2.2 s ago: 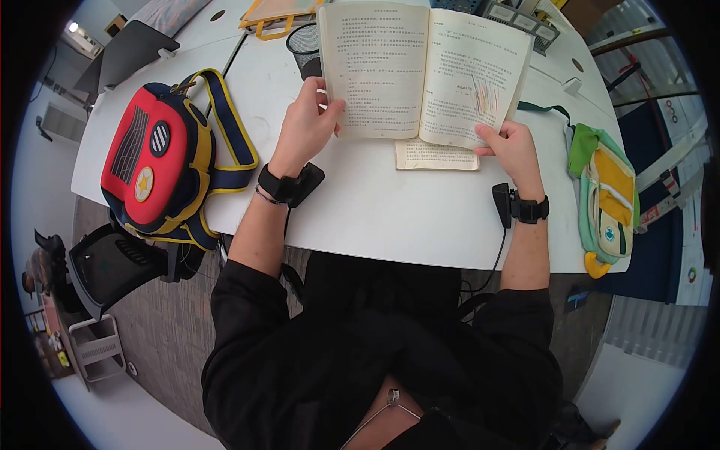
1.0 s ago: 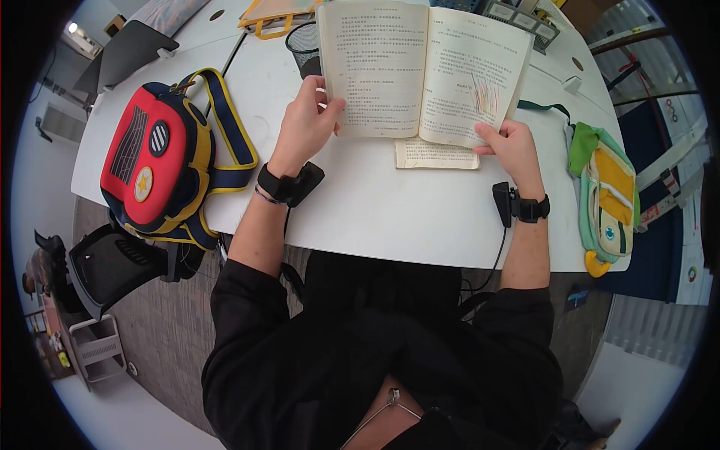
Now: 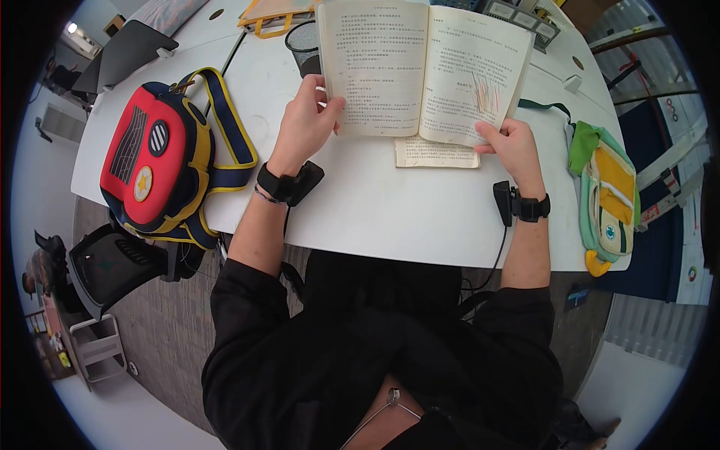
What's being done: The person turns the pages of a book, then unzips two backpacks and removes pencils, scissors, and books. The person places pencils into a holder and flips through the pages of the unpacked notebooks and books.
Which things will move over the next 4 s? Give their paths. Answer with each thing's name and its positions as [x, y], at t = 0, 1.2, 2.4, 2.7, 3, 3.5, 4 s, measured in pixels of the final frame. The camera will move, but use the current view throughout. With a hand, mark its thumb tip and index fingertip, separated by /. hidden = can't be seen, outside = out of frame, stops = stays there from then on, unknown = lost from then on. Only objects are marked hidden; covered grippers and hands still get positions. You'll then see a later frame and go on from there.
open paperback book: [425, 71] [411, 79] [414, 84] [415, 83] [414, 83] [412, 82] [409, 79]
left hand: [343, 98]/[331, 89] [340, 83]/[340, 87] [348, 92]/[348, 87] [351, 93]/[349, 88] [349, 92]/[347, 85] [342, 87]/[341, 80] [334, 88]/[326, 75]

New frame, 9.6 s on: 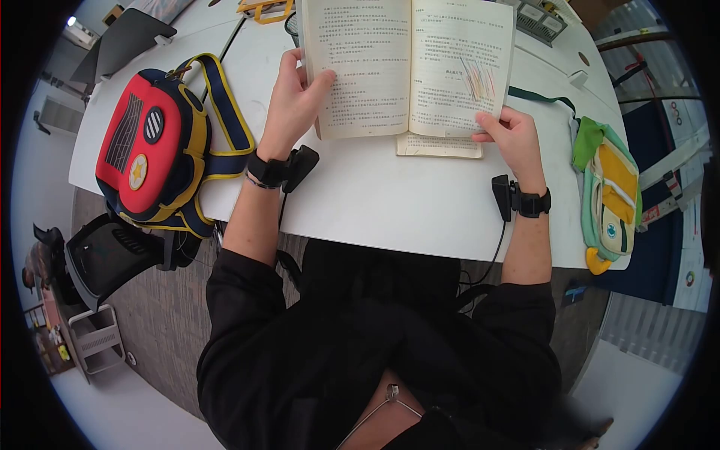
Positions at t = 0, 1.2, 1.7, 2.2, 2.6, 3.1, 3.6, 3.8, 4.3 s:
left hand: [332, 72]/[316, 58] [332, 72]/[316, 57] [332, 72]/[316, 58] [340, 75]/[325, 55] [346, 82]/[332, 59] [340, 79]/[330, 56] [338, 80]/[319, 39] [340, 81]/[314, 32] [337, 84]/[353, 65]

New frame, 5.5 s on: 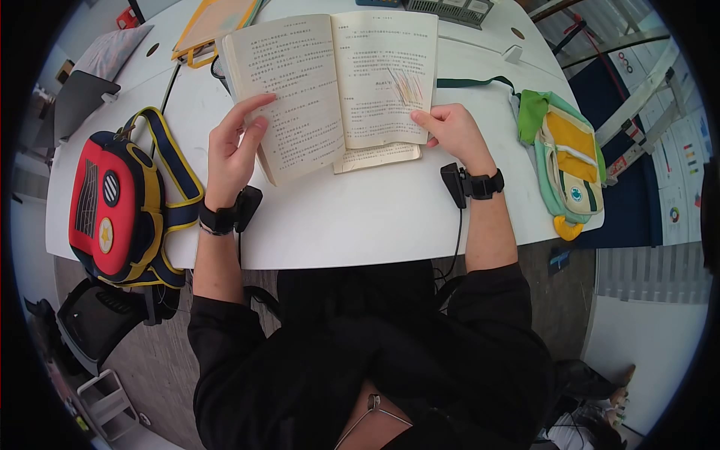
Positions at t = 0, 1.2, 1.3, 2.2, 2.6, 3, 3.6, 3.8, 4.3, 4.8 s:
open paperback book: [339, 85] [339, 86] [339, 86] [333, 88] [322, 96] [325, 93] [327, 90] stops
left hand: [261, 120]/[272, 100] [263, 122]/[272, 99] [263, 121]/[272, 101] [261, 121]/[270, 100] [255, 117]/[259, 95] [253, 107]/[245, 93] [256, 113]/[226, 71] [257, 114]/[226, 70] [256, 112]/[235, 76] [257, 112]/[235, 76]
right hand: [412, 112]/[418, 127] [409, 115]/[418, 130] [409, 115]/[418, 129] [408, 118]/[409, 130] [366, 187]/[342, 172] [386, 158]/[375, 157] [397, 128]/[413, 67] [401, 130]/[413, 69] [404, 130]/[416, 66] [404, 119]/[404, 85]

